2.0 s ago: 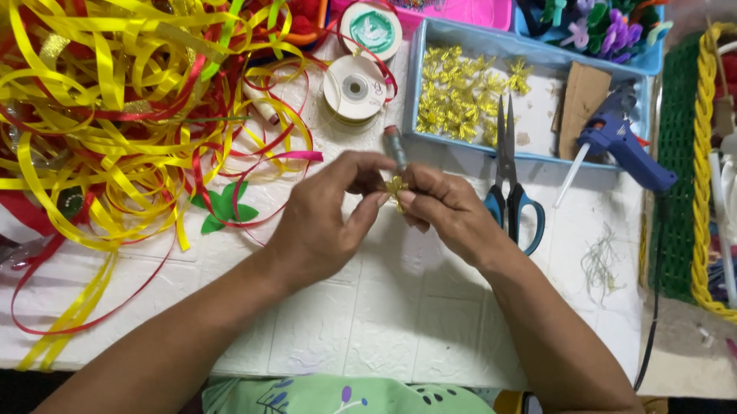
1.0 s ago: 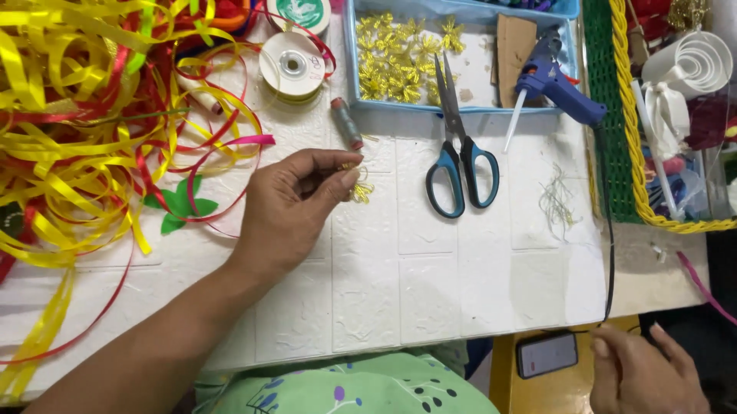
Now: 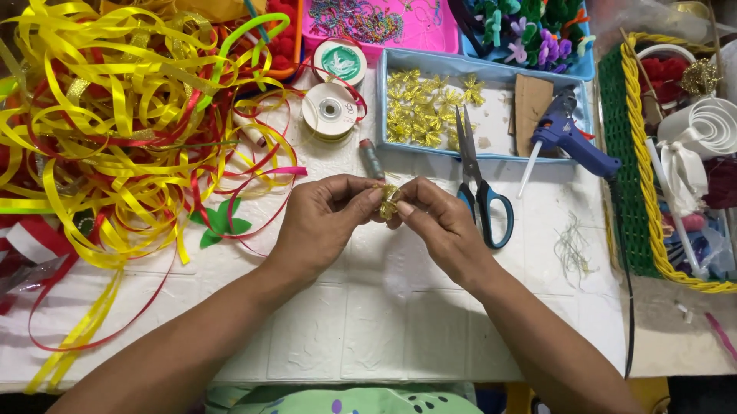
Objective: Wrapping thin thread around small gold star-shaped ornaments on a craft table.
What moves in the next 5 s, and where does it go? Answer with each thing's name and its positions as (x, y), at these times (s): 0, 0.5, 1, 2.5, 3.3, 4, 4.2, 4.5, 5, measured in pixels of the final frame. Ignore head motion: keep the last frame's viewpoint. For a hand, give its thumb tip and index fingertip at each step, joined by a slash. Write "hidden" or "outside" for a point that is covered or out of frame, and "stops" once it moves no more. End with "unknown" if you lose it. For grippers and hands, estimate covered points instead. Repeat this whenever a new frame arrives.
small gold ribbon ornament: (388, 202) (389, 192) (377, 197) (377, 195) (374, 200) (372, 203) (363, 194) (364, 192) (360, 205)
left hand: (383, 191)/(387, 188) (380, 191)/(380, 187) (370, 181)/(376, 178) (367, 185)/(367, 178) (360, 190)/(365, 188) (374, 207)/(374, 189) (363, 194)/(359, 175) (368, 197)/(363, 175) (366, 211)/(364, 183)
right hand: (401, 203)/(389, 208) (397, 173)/(395, 181) (385, 187)/(382, 196) (380, 189)/(372, 193) (387, 185)/(379, 191) (384, 191)/(382, 203) (386, 185)/(374, 196) (375, 197)/(374, 207) (380, 197)/(378, 203)

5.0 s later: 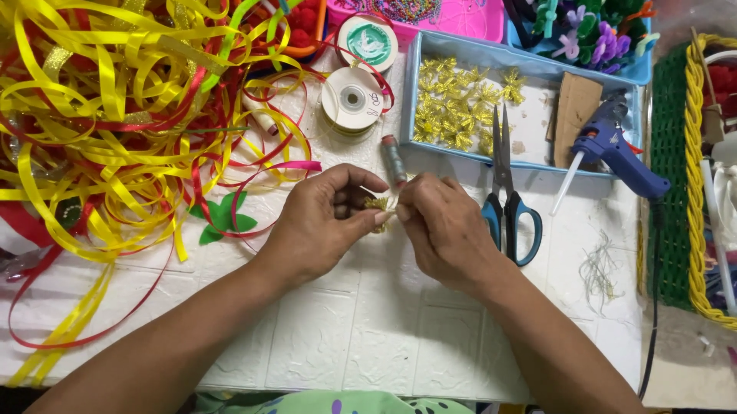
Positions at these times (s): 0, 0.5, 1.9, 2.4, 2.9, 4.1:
small gold ribbon ornament: (379, 212) (376, 199) (385, 204) (405, 213) (402, 190) (397, 192)
left hand: (385, 219)/(384, 187) (386, 202)/(377, 175) (391, 209)/(389, 186) (409, 216)/(404, 187) (394, 206)/(390, 166) (402, 208)/(404, 187)
right hand: (402, 206)/(399, 212) (414, 209)/(411, 217) (525, 407)/outside (443, 238)/(433, 239) (420, 194)/(410, 204) (405, 202)/(399, 207)

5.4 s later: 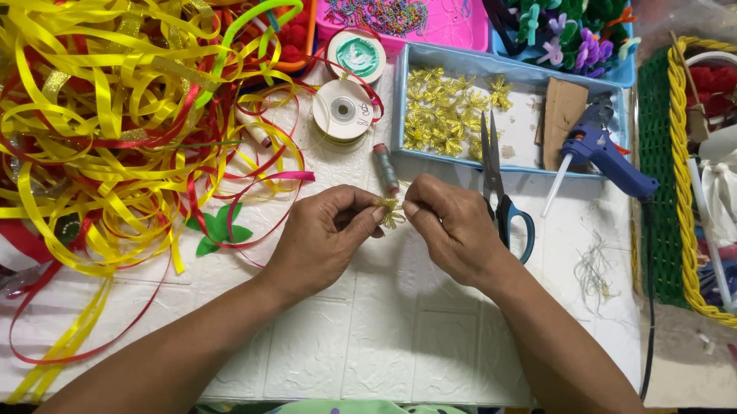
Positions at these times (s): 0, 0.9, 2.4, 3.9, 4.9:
small gold ribbon ornament: (389, 212) (382, 200) (385, 202) (376, 205) (385, 209)
right hand: (410, 199)/(408, 216) (399, 211)/(394, 213) (406, 199)/(393, 209) (383, 217)/(385, 220) (397, 212)/(393, 227)

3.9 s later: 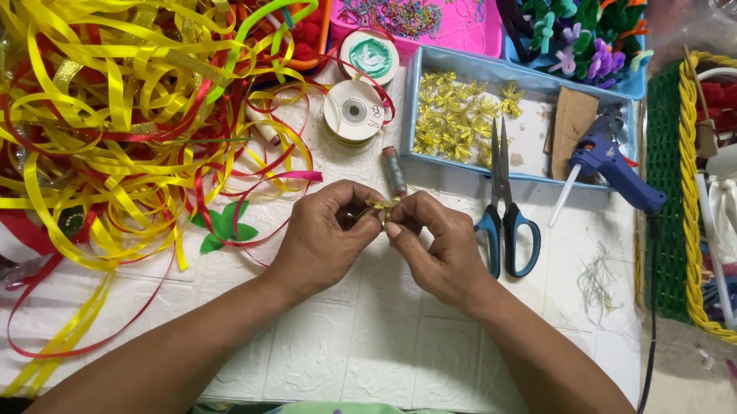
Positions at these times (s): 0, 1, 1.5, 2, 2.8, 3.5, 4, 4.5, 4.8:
small gold ribbon ornament: (383, 208) (393, 213) (397, 227) (392, 212) (392, 212) (394, 214) (396, 216) (395, 223) (391, 222)
left hand: (381, 215)/(384, 207) (387, 223)/(389, 221) (401, 231)/(404, 228) (395, 212)/(396, 219) (395, 210)/(396, 221) (399, 214)/(398, 223) (404, 220)/(401, 216) (400, 228)/(397, 223) (399, 228)/(393, 226)
right hand: (391, 222)/(393, 224) (405, 216)/(400, 232) (421, 226)/(413, 234) (413, 220)/(403, 211) (410, 220)/(403, 211) (412, 216)/(404, 215) (416, 215)/(408, 218) (416, 214)/(404, 225) (405, 217)/(404, 221)

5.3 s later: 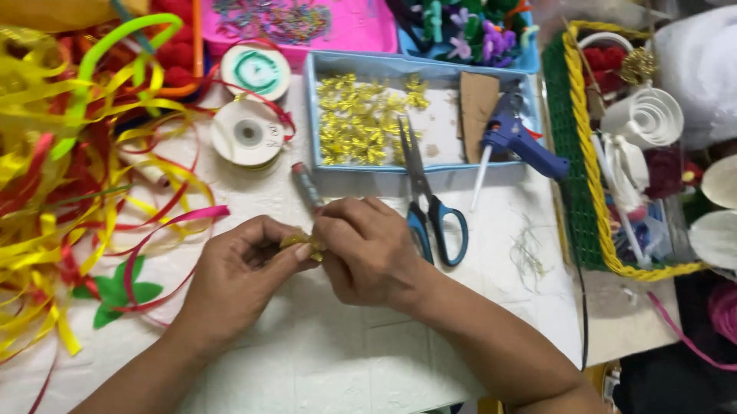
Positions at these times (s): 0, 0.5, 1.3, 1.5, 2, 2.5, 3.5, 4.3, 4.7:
small gold ribbon ornament: (303, 245) (314, 246) (305, 235) (306, 232) (315, 229) (340, 241) (374, 122) (375, 128) (376, 133)
left hand: (307, 251)/(305, 246) (313, 254)/(311, 251) (310, 240)/(303, 239) (309, 239)/(301, 237) (315, 237)/(314, 230) (343, 250)/(343, 229) (349, 127)/(357, 109) (352, 128)/(354, 120) (358, 134)/(360, 123)
right hand: (328, 238)/(318, 231) (340, 238)/(334, 239) (456, 96)/(483, 108) (485, 99)/(478, 107) (516, 149)/(524, 165) (357, 234)/(366, 237) (378, 124)/(375, 131) (373, 139)/(370, 133) (377, 137)/(381, 140)

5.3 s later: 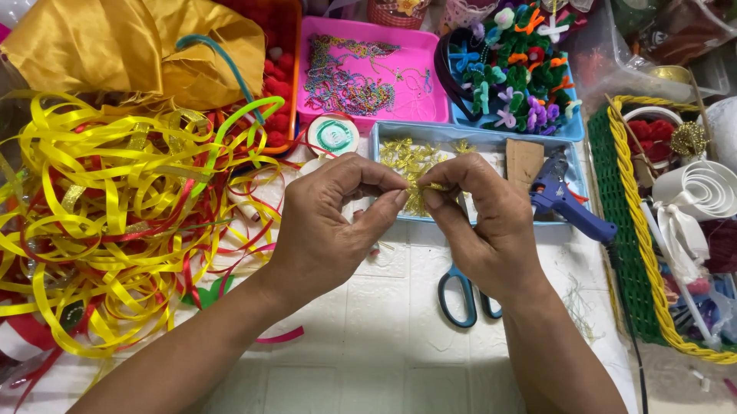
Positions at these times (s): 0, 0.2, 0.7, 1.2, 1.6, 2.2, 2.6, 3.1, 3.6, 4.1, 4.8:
small gold ribbon ornament: (428, 189) (428, 191) (418, 200) (414, 215) (415, 212) (412, 202) (413, 193) (420, 199) (419, 210) (417, 182) (414, 185)
left hand: (401, 194)/(401, 188) (402, 192)/(400, 182) (398, 191)/(397, 197) (394, 210)/(399, 223) (403, 207)/(399, 227) (393, 192)/(404, 209) (396, 188)/(401, 201) (402, 201)/(403, 207) (406, 217)/(405, 218) (379, 176)/(397, 176) (396, 196)/(400, 192)
right hand: (430, 190)/(425, 186) (432, 190)/(425, 186) (428, 199)/(414, 196) (418, 213)/(409, 213) (413, 213)/(412, 215) (418, 200)/(409, 196) (417, 200)/(408, 186) (416, 189)/(418, 197) (412, 191)/(416, 207) (423, 190)/(411, 166) (416, 196)/(408, 163)

